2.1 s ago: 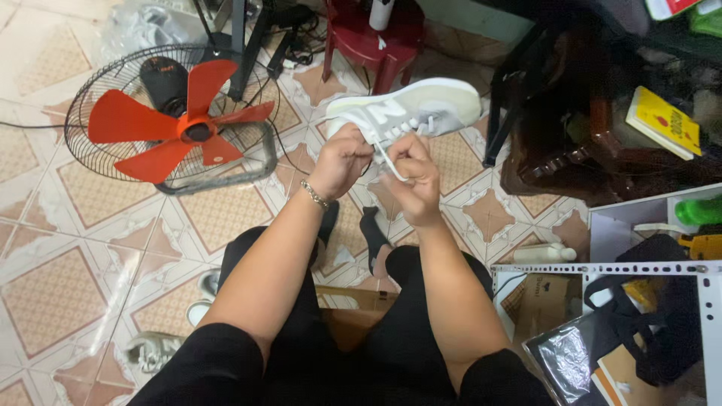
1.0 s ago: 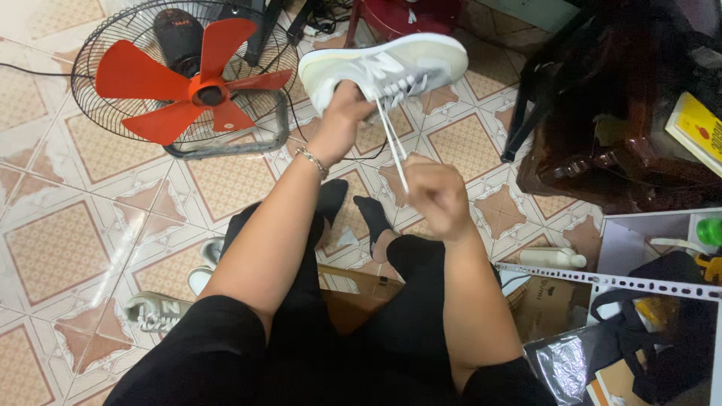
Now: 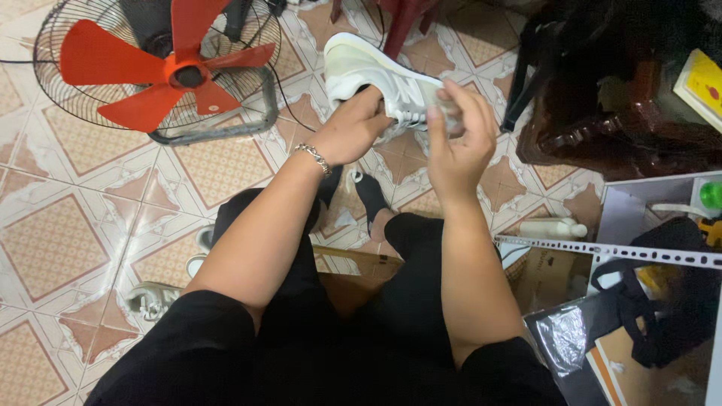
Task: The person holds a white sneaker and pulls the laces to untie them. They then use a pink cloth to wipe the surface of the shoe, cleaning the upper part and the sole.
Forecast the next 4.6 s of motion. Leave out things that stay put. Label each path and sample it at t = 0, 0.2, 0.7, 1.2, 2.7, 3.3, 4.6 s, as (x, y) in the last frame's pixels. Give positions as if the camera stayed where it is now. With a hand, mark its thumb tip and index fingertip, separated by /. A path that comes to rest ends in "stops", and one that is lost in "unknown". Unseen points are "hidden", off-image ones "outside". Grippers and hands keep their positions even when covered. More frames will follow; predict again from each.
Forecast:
white sneaker: (384, 86) (384, 85) (383, 87) (391, 86) (421, 88) (405, 79) (365, 9)
white shoelace: (404, 115) (408, 139) (400, 135) (399, 134) (427, 103) (413, 97) (359, 42)
left hand: (389, 118)/(401, 100) (396, 130)/(402, 121) (393, 126)/(396, 122) (396, 125)/(403, 117) (400, 100)/(420, 100) (389, 87)/(412, 81) (353, 71)/(348, 26)
right hand: (434, 106)/(446, 86) (408, 110)/(407, 95) (407, 110)/(406, 113) (410, 119)/(400, 102) (410, 112)/(415, 115) (410, 111)/(420, 92) (354, 204)/(358, 200)

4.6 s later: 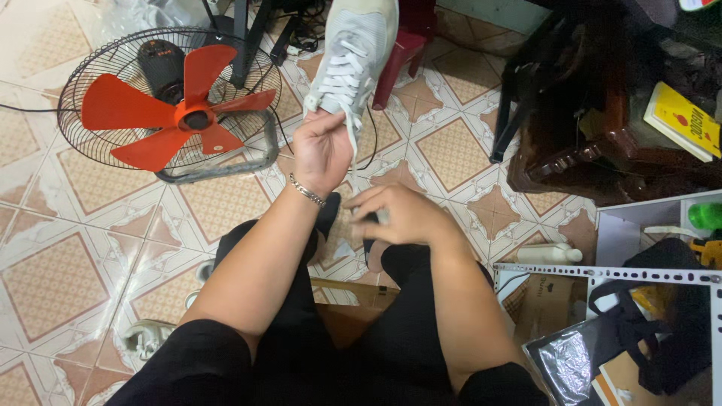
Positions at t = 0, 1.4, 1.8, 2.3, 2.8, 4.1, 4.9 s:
white sneaker: (352, 59) (386, 97) (379, 93) (397, 117) (388, 99) (378, 74) (393, 81)
white shoelace: (347, 86) (396, 131) (403, 131) (423, 135) (419, 136) (388, 132) (388, 144)
left hand: (343, 111)/(338, 73) (381, 153)/(398, 111) (366, 144)/(384, 119) (396, 157)/(410, 123) (385, 145)/(394, 111) (380, 124)/(380, 90) (382, 133)/(390, 102)
right hand: (346, 229)/(351, 226) (405, 152)/(397, 163) (429, 151)/(433, 147) (453, 131)/(443, 142) (437, 128)/(460, 163) (406, 140)/(409, 127) (391, 147)/(394, 141)

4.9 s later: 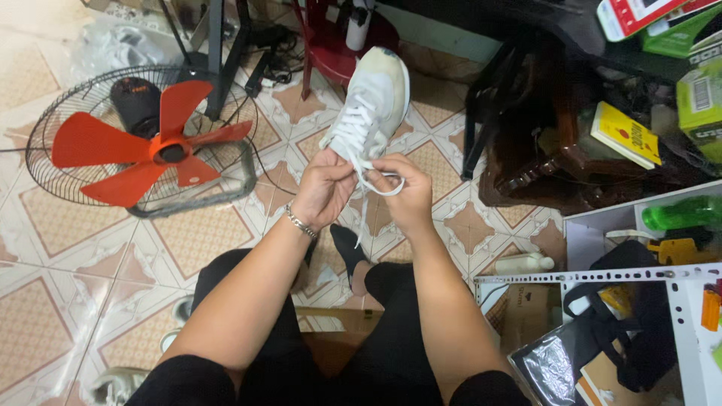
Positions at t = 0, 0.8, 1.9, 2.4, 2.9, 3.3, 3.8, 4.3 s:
white sneaker: (365, 111) (380, 124) (383, 121) (398, 132) (391, 131) (387, 128) (359, 121) (351, 135)
left hand: (358, 158)/(364, 129) (365, 167)/(371, 139) (362, 163)/(373, 139) (365, 166)/(383, 146) (364, 180)/(371, 166) (368, 173)/(380, 145) (376, 163)/(363, 131) (359, 170)/(361, 135)
right hand: (367, 171)/(370, 166) (367, 179)/(377, 175) (367, 173)/(408, 149) (368, 176)/(428, 138) (368, 176)/(419, 137) (364, 180)/(411, 134) (365, 170)/(378, 170) (367, 174)/(364, 168)

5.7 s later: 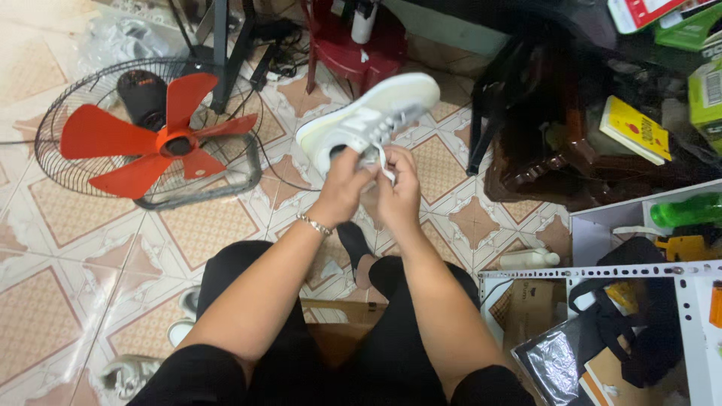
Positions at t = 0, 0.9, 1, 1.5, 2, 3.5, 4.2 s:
white sneaker: (365, 122) (313, 81) (328, 86) (385, 136) (385, 139) (300, 99) (361, 109)
white shoelace: (381, 153) (352, 145) (340, 168) (396, 146) (395, 147) (358, 146) (359, 128)
left hand: (375, 164)/(379, 133) (310, 124)/(308, 114) (313, 120)/(318, 104) (378, 158)/(387, 159) (379, 163)/(391, 159) (310, 123)/(317, 109) (347, 146)/(346, 123)
right hand: (381, 168)/(378, 164) (404, 166)/(403, 166) (376, 191)/(375, 186) (387, 154)/(392, 151) (388, 160)/(390, 160) (428, 176)/(414, 210) (382, 161)/(385, 153)

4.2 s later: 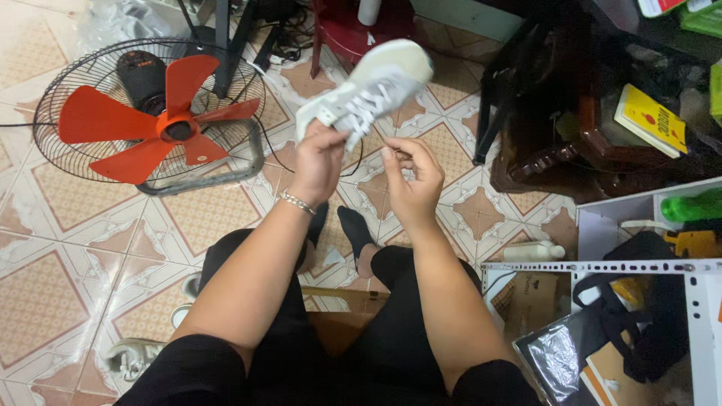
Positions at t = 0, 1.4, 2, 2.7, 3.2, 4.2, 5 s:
white sneaker: (365, 95) (357, 108) (267, 58) (387, 126) (385, 128) (340, 93) (294, 79)
white shoelace: (363, 115) (386, 140) (346, 145) (403, 138) (401, 142) (366, 143) (341, 138)
left hand: (350, 133)/(349, 109) (376, 153)/(381, 125) (283, 97)/(270, 72) (391, 191)/(397, 132) (391, 186)/(401, 135) (331, 129)/(327, 95) (310, 120)/(296, 89)
right hand: (387, 150)/(390, 141) (374, 161)/(389, 170) (442, 165)/(444, 145) (392, 148)/(407, 144) (387, 150)/(403, 151) (380, 209)/(387, 217) (380, 191)/(382, 221)

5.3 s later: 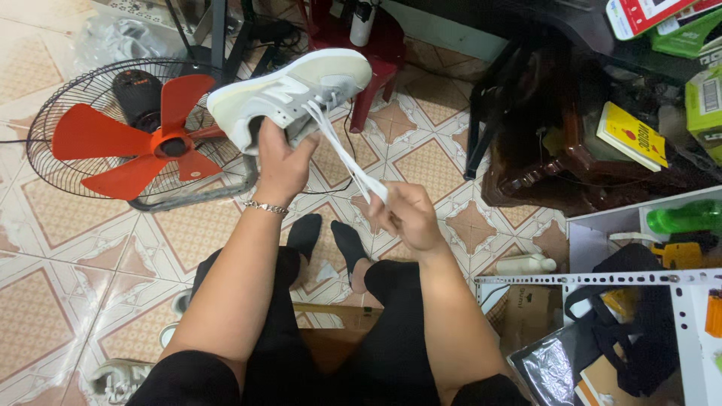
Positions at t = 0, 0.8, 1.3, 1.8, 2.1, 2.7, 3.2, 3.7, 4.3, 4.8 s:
white sneaker: (289, 95) (259, 81) (364, 134) (358, 145) (359, 144) (355, 159) (353, 154) (353, 147) (348, 144) (355, 151)
white shoelace: (345, 153) (321, 159) (390, 149) (388, 153) (388, 153) (390, 166) (384, 166) (385, 154) (378, 153) (385, 162)
left hand: (317, 137)/(299, 105) (282, 107)/(247, 84) (380, 168)/(374, 138) (379, 174)/(374, 150) (379, 175)/(373, 149) (390, 182)/(379, 158) (387, 177)/(371, 152) (389, 172)/(373, 142) (380, 171)/(362, 139) (380, 169)/(371, 143)
right hand: (391, 191)/(377, 219) (373, 198)/(360, 215) (383, 163)/(401, 143) (384, 161)/(395, 154) (387, 161)/(391, 161) (388, 167)/(391, 186) (373, 174)/(384, 190) (380, 168)/(382, 173) (378, 164)/(374, 170) (379, 167)/(380, 179)

